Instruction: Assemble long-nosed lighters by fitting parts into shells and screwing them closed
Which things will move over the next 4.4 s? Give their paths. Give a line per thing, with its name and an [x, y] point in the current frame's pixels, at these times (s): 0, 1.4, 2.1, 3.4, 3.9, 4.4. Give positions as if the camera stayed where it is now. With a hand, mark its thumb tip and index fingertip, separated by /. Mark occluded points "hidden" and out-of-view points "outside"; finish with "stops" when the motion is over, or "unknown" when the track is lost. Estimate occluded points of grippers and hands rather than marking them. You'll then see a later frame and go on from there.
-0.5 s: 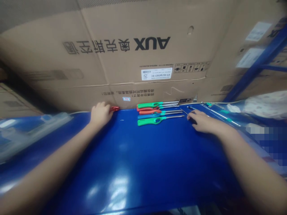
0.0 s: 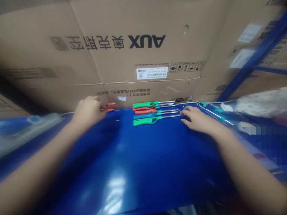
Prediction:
red lighter shell half: [107, 105] [158, 125] [155, 135] [154, 134] [154, 134] [145, 130]
red lighter shell half: [107, 110] [162, 143] [160, 150] [157, 146] stops
metal lighter nozzle with wires: hidden [201, 117] [201, 117] [201, 117] [201, 117] [195, 112]
left hand: [109, 110]/[106, 111] [148, 142]/[149, 128] [148, 139]/[150, 132] [144, 145]/[154, 138] [146, 145]/[153, 138] [151, 153]/[156, 142]
right hand: [182, 120]/[180, 117] [171, 120]/[172, 122] [171, 146]/[181, 145] [165, 142]/[163, 141] [164, 141]/[163, 141] [198, 108]/[195, 103]

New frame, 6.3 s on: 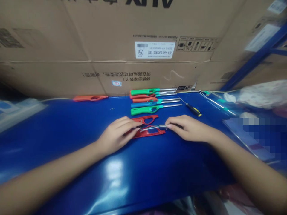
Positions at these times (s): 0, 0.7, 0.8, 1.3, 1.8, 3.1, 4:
metal lighter nozzle with wires: [166, 126] [172, 128] [171, 128] [171, 130] [171, 130] [169, 132] [168, 133]
right hand: [167, 127]/[167, 131] [169, 130]/[168, 131] [169, 130]/[168, 131] [167, 133]/[167, 135] [164, 132]/[164, 132] [153, 138]/[153, 137] [154, 136]/[153, 138]

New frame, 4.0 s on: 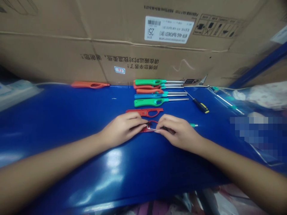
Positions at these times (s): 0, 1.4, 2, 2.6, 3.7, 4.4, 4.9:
red lighter shell half: [148, 128] [148, 127] [149, 127] [151, 132] [151, 134] [153, 132] [152, 130]
metal lighter nozzle with wires: [175, 128] [176, 126] [178, 128] [174, 132] [178, 135] [174, 131] [176, 133]
left hand: [144, 127]/[149, 123] [145, 128]/[148, 124] [148, 132]/[153, 124] [149, 137]/[157, 128] [150, 139]/[155, 132] [150, 139]/[155, 132] [150, 137]/[152, 131]
right hand: [159, 130]/[157, 132] [160, 137]/[159, 136] [161, 129]/[159, 129] [158, 131]/[156, 130] [160, 133]/[155, 133] [160, 130]/[161, 133] [166, 137]/[164, 135]

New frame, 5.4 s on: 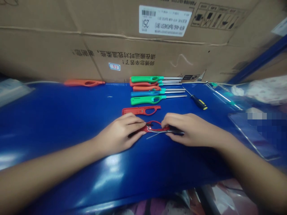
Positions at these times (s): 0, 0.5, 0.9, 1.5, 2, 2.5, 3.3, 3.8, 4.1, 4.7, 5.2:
metal lighter nozzle with wires: [176, 131] [175, 127] [172, 127] [174, 127] [173, 126] [174, 125] [172, 127] stops
right hand: [170, 134]/[165, 131] [171, 127]/[168, 129] [171, 128]/[168, 130] [166, 130]/[162, 126] [166, 127]/[163, 127] [166, 126]/[166, 128] [160, 130]/[161, 130] [161, 128]/[157, 128] [161, 127]/[160, 127] [159, 130]/[155, 130] [159, 130]/[158, 132]

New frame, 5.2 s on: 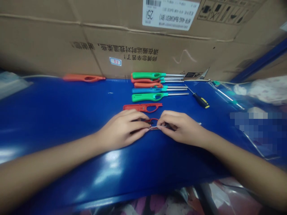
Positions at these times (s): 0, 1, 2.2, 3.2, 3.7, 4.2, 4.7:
left hand: [146, 130]/[151, 128] [149, 133]/[152, 131] [149, 134]/[157, 129] [148, 131]/[155, 128] [148, 130]/[153, 129] [148, 131]/[153, 130] [146, 131]/[151, 130]

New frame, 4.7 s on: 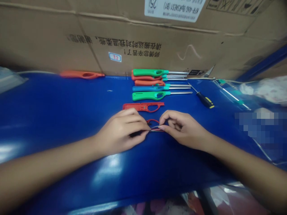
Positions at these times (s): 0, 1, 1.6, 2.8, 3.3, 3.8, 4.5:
left hand: [147, 132]/[152, 131] [147, 130]/[147, 131] [148, 129]/[148, 130] [146, 131]/[149, 132] [146, 133]/[148, 133] stops
right hand: [160, 127]/[162, 126] [162, 134]/[167, 134] [160, 130]/[158, 131] [160, 132]/[159, 132] stops

